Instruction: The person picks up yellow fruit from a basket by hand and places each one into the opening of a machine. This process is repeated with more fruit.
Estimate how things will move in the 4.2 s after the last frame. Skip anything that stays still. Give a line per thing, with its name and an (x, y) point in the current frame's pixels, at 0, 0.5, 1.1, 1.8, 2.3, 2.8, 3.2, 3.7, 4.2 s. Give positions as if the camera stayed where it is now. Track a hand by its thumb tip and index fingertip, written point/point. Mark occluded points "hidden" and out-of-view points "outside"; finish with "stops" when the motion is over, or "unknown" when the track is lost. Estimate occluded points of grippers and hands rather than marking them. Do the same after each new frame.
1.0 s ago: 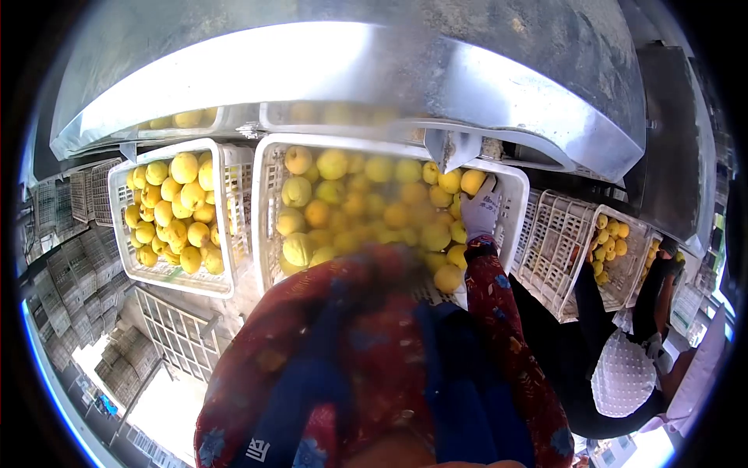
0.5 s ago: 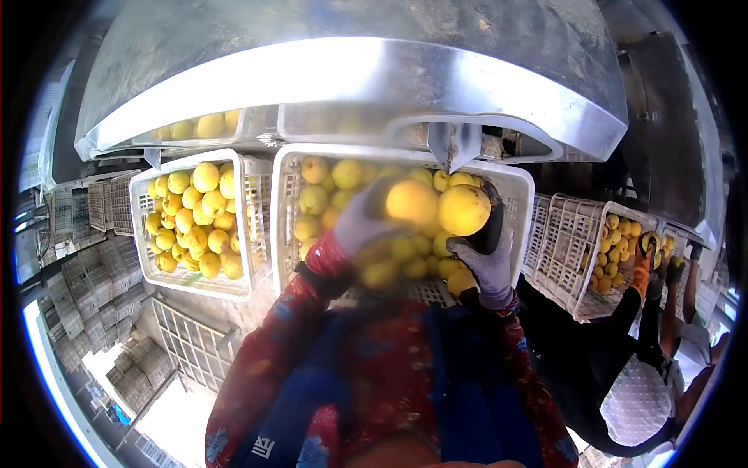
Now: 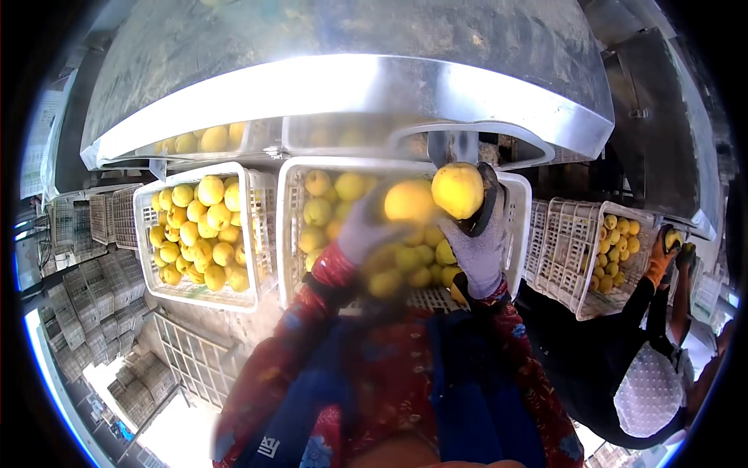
yellow fruit: (409, 202) (394, 179) (441, 205) (454, 151) hidden hidden hidden hidden hidden
yellow fruit: hidden hidden hidden hidden (449, 186) (456, 201) (470, 203) hidden hidden
left hand: (409, 227)/(405, 178) (399, 211)/(382, 150) (436, 240)/(419, 172) (398, 213)/(384, 176) (425, 237)/(423, 218) (425, 238)/(428, 219) (420, 238)/(427, 217) (420, 241)/(426, 215) (419, 243)/(411, 183)
right hand: (441, 213)/(485, 167) (451, 142)/(489, 123) (429, 233)/(463, 186) (431, 154)/(483, 135) (483, 178)/(502, 160) (448, 208)/(474, 188) (457, 223)/(493, 186) (460, 133)/(479, 122) (422, 246)/(449, 198)

